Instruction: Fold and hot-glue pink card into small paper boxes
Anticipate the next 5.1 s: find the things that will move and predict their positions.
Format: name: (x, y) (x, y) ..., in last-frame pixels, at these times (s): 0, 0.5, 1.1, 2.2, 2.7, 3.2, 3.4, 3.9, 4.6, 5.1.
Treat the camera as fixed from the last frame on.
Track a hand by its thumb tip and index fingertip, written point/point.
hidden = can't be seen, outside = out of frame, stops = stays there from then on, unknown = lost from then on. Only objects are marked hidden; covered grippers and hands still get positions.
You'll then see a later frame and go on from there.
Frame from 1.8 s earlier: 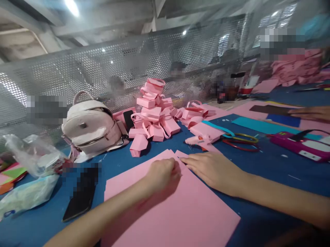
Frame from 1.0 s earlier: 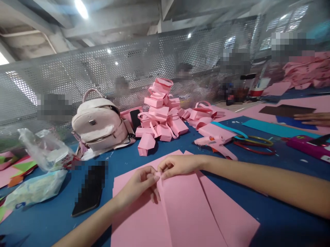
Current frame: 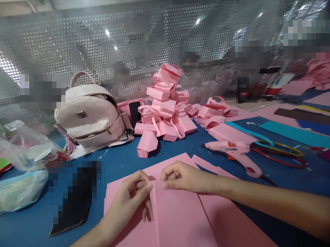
pink card sheet: (180, 216) (180, 216) (179, 212) (169, 204) (169, 192) (171, 191) (171, 192) (170, 191) (167, 190) (151, 169)
narrow pink card strip: (154, 213) (154, 215) (155, 211) (143, 198) (140, 188) (142, 188) (144, 190) (145, 190) (142, 189) (135, 156)
left hand: (155, 180)/(149, 191) (157, 189)/(147, 196) (158, 193)/(149, 199) (146, 186)/(143, 189) (142, 171)/(138, 177) (142, 171)/(137, 178) (144, 177)/(139, 182) (146, 179)/(142, 183) (145, 178)/(142, 183) (136, 167)/(128, 171)
right hand: (160, 191)/(166, 190) (160, 193)/(168, 190) (161, 189)/(172, 184) (165, 179)/(159, 174) (164, 176)/(167, 174) (160, 173)/(173, 174) (162, 173)/(173, 174) (161, 171)/(172, 173) (161, 170)/(180, 169) (163, 163)/(171, 171)

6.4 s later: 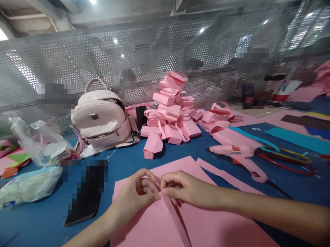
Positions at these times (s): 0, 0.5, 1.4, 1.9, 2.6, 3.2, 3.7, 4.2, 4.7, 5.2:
pink card sheet: (155, 223) (158, 228) (157, 223) (163, 223) (158, 220) (158, 218) (157, 217) (159, 217) (156, 216) (157, 214)
narrow pink card strip: (173, 213) (175, 221) (175, 217) (174, 217) (173, 214) (174, 211) (177, 208) (177, 207) (180, 209) (179, 208)
left hand: (164, 196)/(154, 183) (165, 201)/(155, 212) (165, 197)/(158, 207) (161, 196)/(156, 207) (160, 198)/(155, 205) (158, 197)/(154, 205) (158, 200)/(147, 205) (156, 196)/(152, 205) (157, 193)/(152, 201) (155, 192)/(153, 198)
right hand: (162, 192)/(168, 197) (161, 200)/(167, 201) (158, 196)/(169, 198) (158, 195)/(168, 198) (158, 193)/(171, 197) (160, 199)/(171, 196) (162, 196)/(174, 195) (164, 200)/(174, 194) (166, 200)/(174, 195) (167, 201)/(175, 196)

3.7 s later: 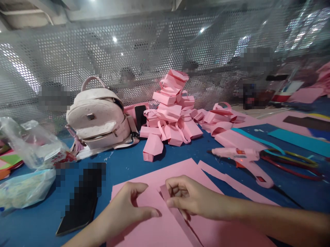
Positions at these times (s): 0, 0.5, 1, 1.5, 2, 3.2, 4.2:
narrow pink card strip: (179, 218) (179, 216) (182, 218) (181, 218) (176, 213) (177, 212) (180, 206)
left hand: (158, 207)/(146, 212) (156, 203)/(151, 212) (157, 199)/(152, 208) (155, 198)/(153, 204) (155, 198)/(153, 204) (155, 200)/(153, 202) (153, 200)/(152, 204)
right hand: (162, 205)/(176, 202) (164, 209)/(175, 201) (167, 208)/(175, 202) (169, 210)/(176, 203) (171, 220)/(178, 209) (181, 235)/(183, 220) (195, 246)/(185, 226)

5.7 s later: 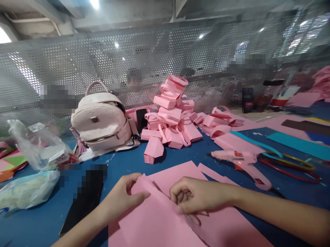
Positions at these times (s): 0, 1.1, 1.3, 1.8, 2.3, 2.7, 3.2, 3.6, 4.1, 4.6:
pink card sheet: (157, 221) (173, 215) (180, 219) (184, 217) (187, 226) (185, 227) (189, 234) (187, 230) (189, 219) (189, 209)
narrow pink card strip: (175, 208) (153, 211) (149, 212) (152, 195) (152, 196) (156, 199) (150, 227) (120, 168) (121, 179) (121, 179)
right hand: (176, 216)/(181, 212) (176, 152)/(161, 169) (174, 181)/(157, 176) (171, 192)/(161, 165) (167, 197)/(160, 200) (167, 202)/(161, 204) (170, 208)/(168, 212) (172, 207)/(163, 208) (169, 189)/(164, 168) (172, 186)/(166, 167)

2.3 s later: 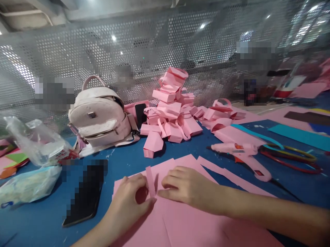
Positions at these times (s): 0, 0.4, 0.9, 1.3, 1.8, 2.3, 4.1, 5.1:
pink card sheet: (186, 216) (184, 217) (188, 224) (186, 220) (188, 210) (188, 201) (157, 194) (163, 209)
narrow pink card strip: (152, 189) (156, 192) (149, 218) (119, 162) (121, 173) stops
left hand: (151, 194)/(152, 194) (152, 194)/(154, 201) (148, 191)/(145, 206) (128, 167)/(132, 168) (154, 197)/(161, 198) (170, 230)/(185, 218) (148, 194)/(154, 170) (145, 203)/(165, 187)
right hand: (166, 189)/(159, 192) (166, 194)/(161, 196) (169, 200)/(167, 203) (171, 199)/(162, 200) (169, 182)/(164, 162) (171, 178)/(166, 160) (177, 165)/(170, 151) (172, 186)/(165, 192)

